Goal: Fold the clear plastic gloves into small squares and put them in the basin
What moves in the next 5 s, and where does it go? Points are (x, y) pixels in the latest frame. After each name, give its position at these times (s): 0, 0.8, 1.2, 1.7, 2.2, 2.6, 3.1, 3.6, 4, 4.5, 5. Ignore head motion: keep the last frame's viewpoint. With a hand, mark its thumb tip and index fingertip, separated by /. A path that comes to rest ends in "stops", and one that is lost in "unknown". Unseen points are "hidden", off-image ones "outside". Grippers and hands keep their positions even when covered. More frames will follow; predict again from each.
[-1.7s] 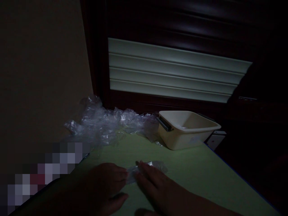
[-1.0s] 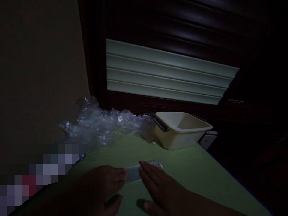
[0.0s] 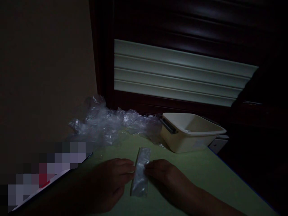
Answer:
folded clear plastic glove: (141, 172) (142, 164) (141, 166) (142, 165) (141, 166) (138, 166) (136, 166) (137, 170) (138, 171) (140, 166) (138, 171)
left hand: (122, 183)/(139, 182) (134, 178)/(139, 180) (133, 178)/(138, 182) (133, 173)/(138, 173) (133, 171)/(137, 162) (130, 172)/(138, 164) (130, 175)/(138, 168) (122, 178)/(137, 174) (123, 177)/(137, 175) (128, 176)/(138, 170) (129, 170)/(135, 155)
right hand: (150, 177)/(144, 179) (150, 176)/(143, 180) (147, 182)/(142, 182) (148, 177)/(148, 172) (144, 179)/(149, 174) (145, 176)/(148, 176) (148, 180)/(137, 181) (147, 178)/(135, 175) (146, 180)/(140, 179) (147, 172)/(141, 176) (155, 177)/(147, 176)

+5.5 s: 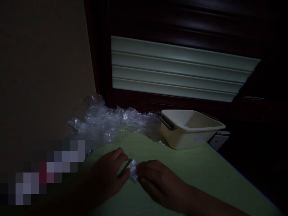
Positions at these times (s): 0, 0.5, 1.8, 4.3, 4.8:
folded clear plastic glove: (133, 170) (131, 170) (137, 150) (175, 131) hidden
left hand: (125, 167)/(129, 165) (126, 162)/(122, 169) (127, 154)/(127, 158) (170, 131)/(177, 131) (168, 131)/(173, 127)
right hand: (142, 182)/(133, 180) (139, 168)/(136, 165) (138, 142)/(141, 145) (186, 142)/(184, 141) (177, 132)/(178, 133)

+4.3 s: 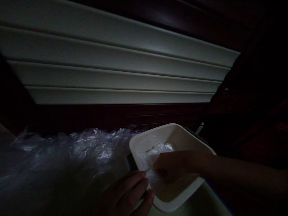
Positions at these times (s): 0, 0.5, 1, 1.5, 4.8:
left hand: (141, 198)/(153, 193) (135, 211)/(146, 193) outside outside unknown
right hand: (170, 182)/(166, 183) (156, 172)/(158, 173) (27, 200)/(35, 188) unknown

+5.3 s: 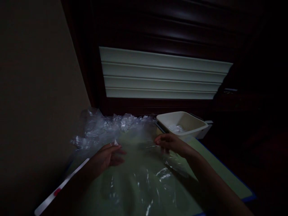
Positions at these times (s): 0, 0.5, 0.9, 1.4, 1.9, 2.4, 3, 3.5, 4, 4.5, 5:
clear plastic glove: (145, 173) (147, 172) (148, 171) (149, 171) (148, 169) (151, 168) (152, 167) (150, 171) (147, 171) (148, 170) (151, 170)
right hand: (156, 143)/(156, 144) (151, 148)/(147, 147) (156, 171)/(149, 154) (158, 167)/(150, 155) (156, 179)/(148, 160) outside/(150, 204) (152, 198)/(150, 202) (151, 175)/(147, 173) (150, 179)/(150, 182) (149, 180)/(149, 183) (162, 186)/(157, 189)

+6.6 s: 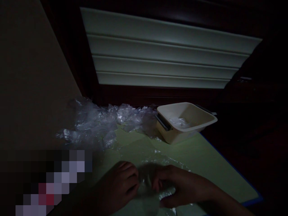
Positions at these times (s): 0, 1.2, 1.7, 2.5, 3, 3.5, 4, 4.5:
clear plastic glove: (148, 169) (147, 176) (147, 172) (146, 179) (145, 177) (144, 178) (142, 177) (142, 175)
left hand: (138, 184)/(137, 190) (138, 182)/(137, 185) (136, 179)/(138, 179) (138, 202)/(142, 197) (136, 203)/(138, 204) (133, 192)/(135, 196) (132, 189)/(133, 186) (137, 186)/(135, 176)
right hand: (161, 208)/(155, 196) (152, 190)/(150, 170) (150, 182)/(155, 169) (151, 196)/(144, 177) outside/(150, 208) (147, 188)/(142, 169) (147, 179)/(148, 177) (144, 190)/(145, 182)

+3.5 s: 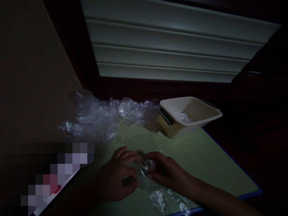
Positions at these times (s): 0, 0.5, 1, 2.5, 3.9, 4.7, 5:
clear plastic glove: (146, 169) (144, 169) (143, 167) (146, 163) (146, 164) stops
left hand: (135, 183)/(136, 186) (134, 180)/(135, 177) (138, 177)/(137, 168) (140, 179)/(138, 185) (140, 181)/(135, 187) (142, 181)/(139, 184) (143, 185)/(138, 187)
right hand: (149, 179)/(144, 161) (149, 170)/(149, 169) (146, 180)/(146, 174) (156, 196)/(153, 200) (152, 165)/(154, 163) (148, 175)/(145, 172) (148, 172)/(144, 171)

